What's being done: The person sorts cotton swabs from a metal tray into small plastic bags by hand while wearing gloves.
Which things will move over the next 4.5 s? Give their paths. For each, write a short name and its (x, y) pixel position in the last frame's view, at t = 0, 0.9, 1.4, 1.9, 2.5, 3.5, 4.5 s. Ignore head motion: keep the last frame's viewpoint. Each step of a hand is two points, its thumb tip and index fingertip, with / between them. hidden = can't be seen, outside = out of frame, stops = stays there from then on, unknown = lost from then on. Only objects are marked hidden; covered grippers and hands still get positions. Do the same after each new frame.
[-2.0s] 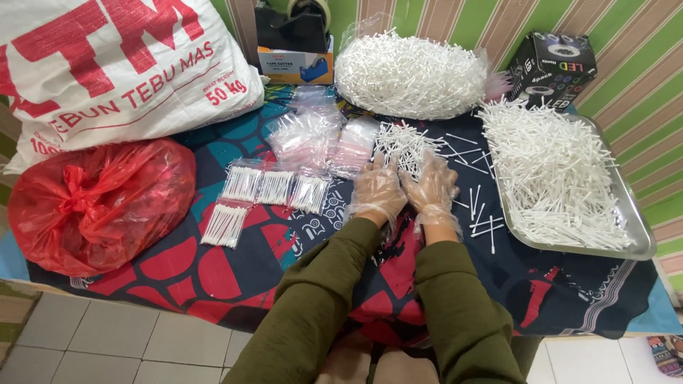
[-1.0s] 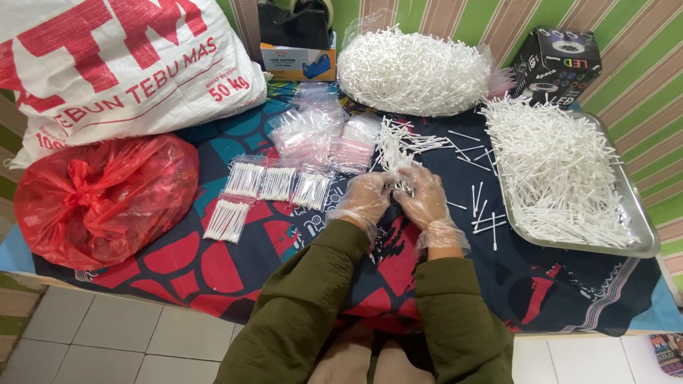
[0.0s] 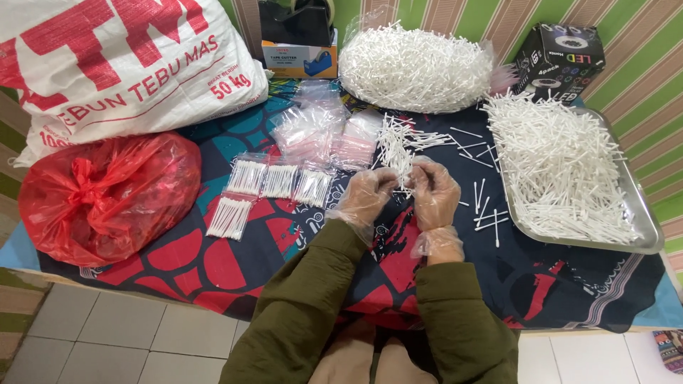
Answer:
white cotton swab: hidden hidden (404, 184) (406, 187) (393, 180) (397, 201) hidden
left hand: (397, 180)/(401, 177) (389, 190)/(380, 194) (410, 184)/(399, 186) (395, 179)/(394, 178) (385, 165)/(382, 158) (396, 194)/(380, 199) (385, 186)/(386, 187)
right hand: (417, 165)/(416, 162) (393, 195)/(390, 190) (412, 169)/(416, 171) (421, 168)/(427, 167) (405, 179)/(415, 178) (404, 184)/(404, 182) (405, 185)/(404, 179)

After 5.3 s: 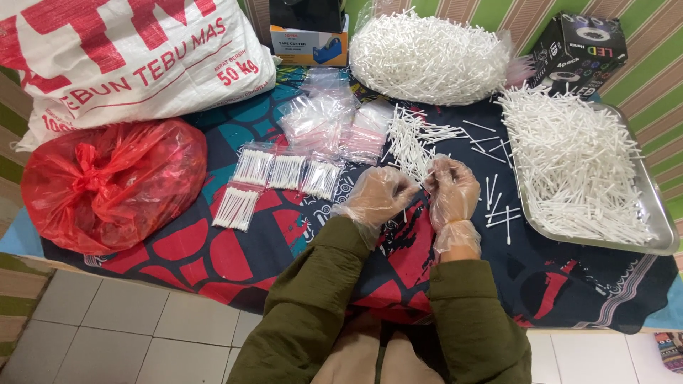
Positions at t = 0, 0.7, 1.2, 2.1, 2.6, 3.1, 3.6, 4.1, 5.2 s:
left hand: (416, 187)/(412, 188) (386, 180)/(388, 178) (402, 173)/(396, 170) (407, 178)/(406, 179) (411, 185)/(408, 189) (397, 182)/(383, 174) (388, 171)/(378, 173) (410, 179)/(409, 183) (417, 186)/(409, 187)
right hand: (436, 159)/(439, 163) (417, 171)/(419, 171) (420, 163)/(420, 162) (436, 162)/(447, 160) (434, 160)/(441, 158) (392, 187)/(391, 179) (416, 172)/(415, 168) (431, 160)/(433, 160) (423, 178)/(425, 174)

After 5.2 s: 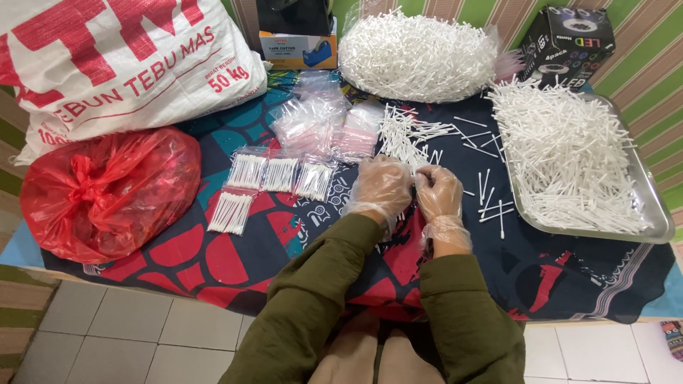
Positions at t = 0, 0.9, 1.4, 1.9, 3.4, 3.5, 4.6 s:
white cotton swab: hidden (412, 177) (398, 168) (382, 200) hidden hidden hidden
left hand: (410, 182)/(403, 185) (398, 176)/(397, 178) (390, 149)/(387, 154) (383, 188)/(380, 187) (383, 164)/(383, 167) (384, 177)/(378, 182) (394, 166)/(392, 163)
right hand: (417, 174)/(418, 171) (427, 160)/(431, 158) (411, 164)/(416, 160) (409, 175)/(409, 173) (409, 171)/(407, 172) (407, 173)/(407, 172) (404, 168)/(407, 170)

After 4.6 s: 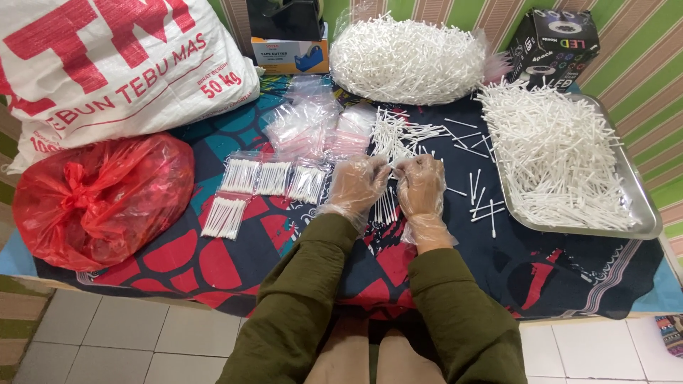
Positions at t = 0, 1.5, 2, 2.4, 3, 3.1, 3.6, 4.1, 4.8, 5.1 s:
left hand: (387, 169)/(385, 166) (385, 178)/(383, 177) (378, 158)/(377, 163) (373, 156)/(369, 163) (379, 171)/(378, 168) (382, 174)/(379, 169) (393, 171)/(377, 174) (374, 173)/(368, 178) (397, 180)/(397, 180) (385, 175)/(387, 176)
right hand: (397, 171)/(400, 172) (405, 180)/(409, 183) (386, 178)/(387, 178) (390, 177)/(388, 174) (387, 184)/(388, 180) (394, 176)/(392, 174) (412, 178)/(410, 177) (411, 178)/(409, 178) (413, 159)/(414, 159) (410, 162)/(415, 162)

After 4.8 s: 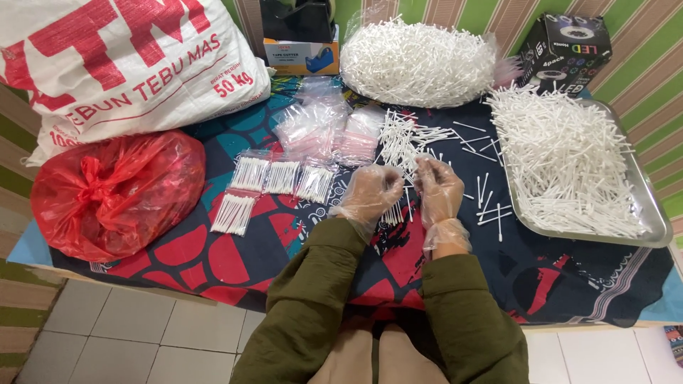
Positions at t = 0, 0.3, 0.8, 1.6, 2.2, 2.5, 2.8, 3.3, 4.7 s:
white cotton swab: hidden hidden hidden (410, 178) (407, 179) (407, 180) (390, 176) hidden hidden
left hand: (405, 181)/(404, 181) (392, 175)/(394, 177) (384, 176)/(372, 178) (408, 185)/(404, 184) (398, 173)/(395, 184) (398, 173)/(397, 178) (379, 155)/(379, 161) (380, 176)/(379, 178) (368, 186)/(363, 190)
right hand: (421, 160)/(422, 160) (418, 163)/(423, 163) (401, 180)/(402, 177) (419, 163)/(425, 164) (423, 165)/(434, 166) (420, 167)/(433, 168) (400, 177)/(408, 173) (414, 175)/(415, 173) (406, 177)/(405, 178)

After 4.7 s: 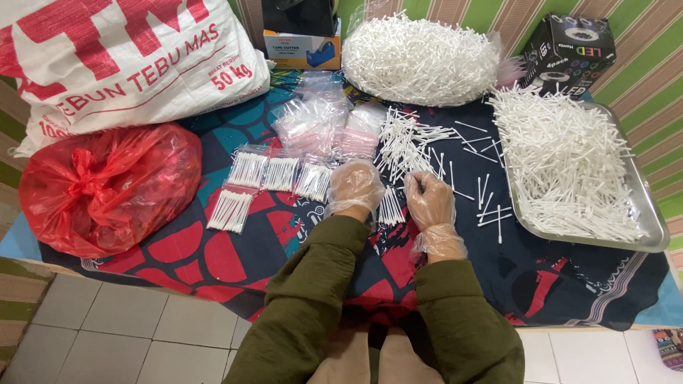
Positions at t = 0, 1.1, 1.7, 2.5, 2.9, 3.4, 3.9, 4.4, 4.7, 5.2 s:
left hand: (369, 185)/(364, 188) (391, 170)/(387, 174) (401, 180)/(395, 185) (402, 167)/(400, 167) (392, 160)/(391, 170) (387, 183)/(376, 191) (389, 176)/(385, 178) (394, 166)/(391, 169) (397, 163)/(394, 176) (388, 179)/(380, 190)
right hand: (408, 177)/(407, 178) (424, 164)/(429, 162) (418, 186)/(420, 187) (414, 175)/(414, 169) (411, 174)/(409, 171) (414, 187)/(420, 183) (418, 185)/(425, 190) (413, 176)/(413, 170) (401, 181)/(402, 172) (414, 190)/(415, 187)

